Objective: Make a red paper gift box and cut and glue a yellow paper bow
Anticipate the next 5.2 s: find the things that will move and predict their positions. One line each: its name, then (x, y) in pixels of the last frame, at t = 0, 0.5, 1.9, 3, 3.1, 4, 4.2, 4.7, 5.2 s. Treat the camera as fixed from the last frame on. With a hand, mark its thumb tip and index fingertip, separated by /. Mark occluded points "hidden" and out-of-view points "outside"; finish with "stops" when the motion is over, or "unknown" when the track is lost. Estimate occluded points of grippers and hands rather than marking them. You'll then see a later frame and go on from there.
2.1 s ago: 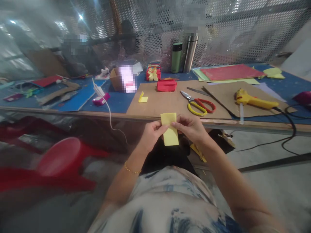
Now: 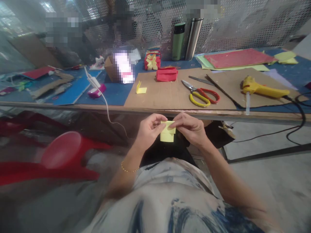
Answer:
folded yellow paper: (168, 131) (167, 131) (172, 138) (168, 131) (169, 132) (146, 114) (133, 107) (119, 99) (123, 100)
red and yellow handled scissors: (200, 95) (200, 95) (200, 95) (200, 95) (200, 95) (192, 91) (187, 91) (143, 121) (142, 119)
left hand: (169, 125)/(167, 122) (165, 125)/(165, 122) (169, 132)/(166, 137) (166, 129)/(164, 135) (168, 132)/(165, 138) (145, 118)/(144, 119) (133, 111)/(133, 112) (119, 104)/(119, 108) (123, 104)/(124, 107)
right hand: (174, 125)/(170, 131) (167, 127)/(173, 131) (167, 126)/(171, 134) (169, 124)/(172, 132) (167, 127)/(174, 134) (192, 94)/(195, 92) (180, 97)/(181, 93) (138, 126)/(139, 121) (134, 122)/(138, 120)

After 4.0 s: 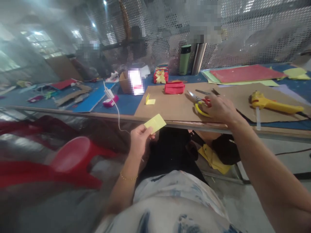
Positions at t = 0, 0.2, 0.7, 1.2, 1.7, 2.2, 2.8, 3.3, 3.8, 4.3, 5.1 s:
folded yellow paper: (155, 124) (144, 116) (132, 109) (135, 110) (128, 103) (127, 102) (124, 100) (144, 104) (181, 95) (183, 87) (179, 89)
red and yellow handled scissors: (200, 104) (195, 104) (153, 130) (152, 128) (144, 118) (137, 114) (135, 109) (169, 92) (193, 80) (198, 80) (194, 87)
left hand: (154, 127)/(153, 128) (143, 120)/(143, 121) (131, 113)/(131, 116) (135, 113)/(136, 116) (128, 105)/(128, 107) (127, 105)/(125, 107) (127, 102)/(124, 103) (146, 106)/(145, 107) (184, 97)/(179, 101) (185, 89)/(182, 94) (179, 91)/(177, 95)
right hand: (200, 106)/(203, 104) (188, 109)/(189, 105) (148, 134)/(148, 130) (144, 130)/(147, 128) (134, 119)/(140, 120) (127, 111)/(140, 118) (123, 102)/(135, 111) (155, 96)/(162, 90) (180, 87)/(184, 81) (189, 78)/(186, 78) (185, 89)/(183, 88)

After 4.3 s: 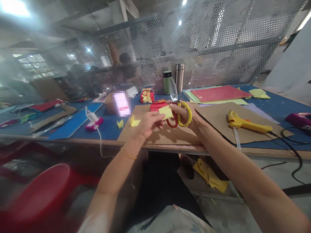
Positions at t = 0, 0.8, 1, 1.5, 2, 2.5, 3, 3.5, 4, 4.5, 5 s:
folded yellow paper: (166, 113) (162, 115) (161, 115) (162, 118) (156, 114) (153, 118) (162, 125) (160, 118) stops
red and yellow handled scissors: (177, 107) (174, 114) (174, 115) (174, 116) (175, 113) (174, 115) (173, 118) (174, 113) (187, 151) (184, 150) (184, 150)
left hand: (168, 115)/(165, 119) (162, 117)/(162, 120) (162, 117)/(162, 120) (165, 120)/(163, 119) (160, 119)/(156, 116) (160, 120)/(156, 113) (166, 122)/(159, 119) (161, 117)/(158, 120) (157, 115)/(156, 118) stops
right hand: (168, 106)/(167, 104) (167, 117)/(166, 113) (165, 117)/(167, 117) (166, 122)/(167, 117) (166, 118)/(167, 112) (166, 121)/(164, 114) (164, 123)/(163, 117) (164, 116)/(165, 113) (182, 149)/(175, 153) (177, 146)/(172, 150) (178, 146)/(171, 149)

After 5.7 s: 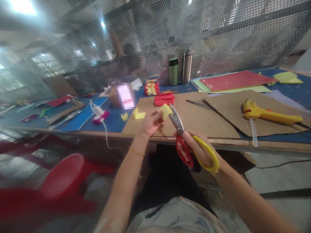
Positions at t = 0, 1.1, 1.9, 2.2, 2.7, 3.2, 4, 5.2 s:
folded yellow paper: (165, 111) (166, 114) (166, 115) (167, 116) (167, 116) (182, 138) (181, 140) (163, 129)
red and yellow handled scissors: (188, 140) (188, 142) (190, 143) (192, 144) (213, 136) (206, 134) (204, 132) (208, 186)
left hand: (165, 111)/(162, 115) (168, 113)/(162, 117) (168, 113)/(162, 117) (168, 114)/(162, 118) (167, 115)/(164, 120) (183, 133)/(182, 134) (181, 137)/(173, 144) (163, 129)/(157, 135)
right hand: (181, 132)/(174, 138) (181, 134)/(173, 140) (184, 135)/(174, 141) (184, 136)/(174, 142) (195, 136)/(194, 130) (189, 134)/(187, 122) (187, 134)/(188, 126) (204, 180)/(187, 182)

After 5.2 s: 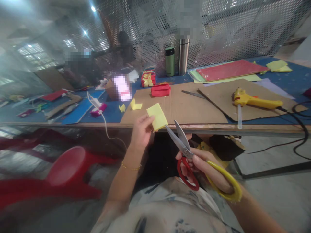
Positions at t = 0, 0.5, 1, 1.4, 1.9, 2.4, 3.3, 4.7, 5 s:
folded yellow paper: (157, 116) (157, 117) (159, 118) (159, 118) (160, 118) (163, 122) (164, 126) (156, 125) (156, 126)
red and yellow handled scissors: (194, 162) (194, 162) (187, 164) (186, 163) (185, 163) (187, 155) (186, 157) (193, 170) (193, 170)
left hand: (157, 116)/(152, 123) (157, 117)/(153, 122) (158, 117)/(151, 126) (158, 117)/(152, 126) (158, 117)/(152, 126) (163, 121)/(158, 129) (164, 125)/(160, 132) (157, 124)/(155, 127) (157, 124)/(154, 127)
right hand: (191, 157)/(178, 161) (188, 157)/(177, 162) (182, 160)/(172, 165) (181, 158)/(171, 163) (182, 156)/(171, 163) (183, 146)/(171, 151) (183, 148)/(171, 152) (190, 166)/(176, 168) (189, 165)/(176, 168)

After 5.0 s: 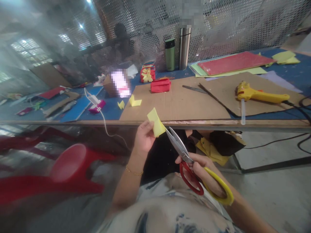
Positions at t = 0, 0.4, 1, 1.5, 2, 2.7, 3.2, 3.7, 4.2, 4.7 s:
folded yellow paper: (156, 122) (157, 126) (173, 140) (176, 139) (159, 129) (161, 125) (163, 122) (163, 123) stops
red and yellow handled scissors: (194, 168) (194, 161) (194, 138) (200, 134) (186, 103) (183, 105) stops
left hand: (157, 121)/(154, 124) (158, 125)/(157, 131) (172, 138)/(176, 135) (174, 136)/(169, 142) (160, 126)/(154, 134) (161, 127)/(162, 130) (162, 129)/(164, 130) (163, 126)/(163, 130) stops
right hand: (190, 163)/(177, 165) (187, 157)/(178, 156) (175, 147)/(179, 138) (183, 135)/(185, 127) (188, 105)/(189, 104) (168, 128)/(162, 131) (164, 126)/(175, 134) (165, 124)/(172, 132) (164, 125)/(167, 130) (164, 125)/(168, 129)

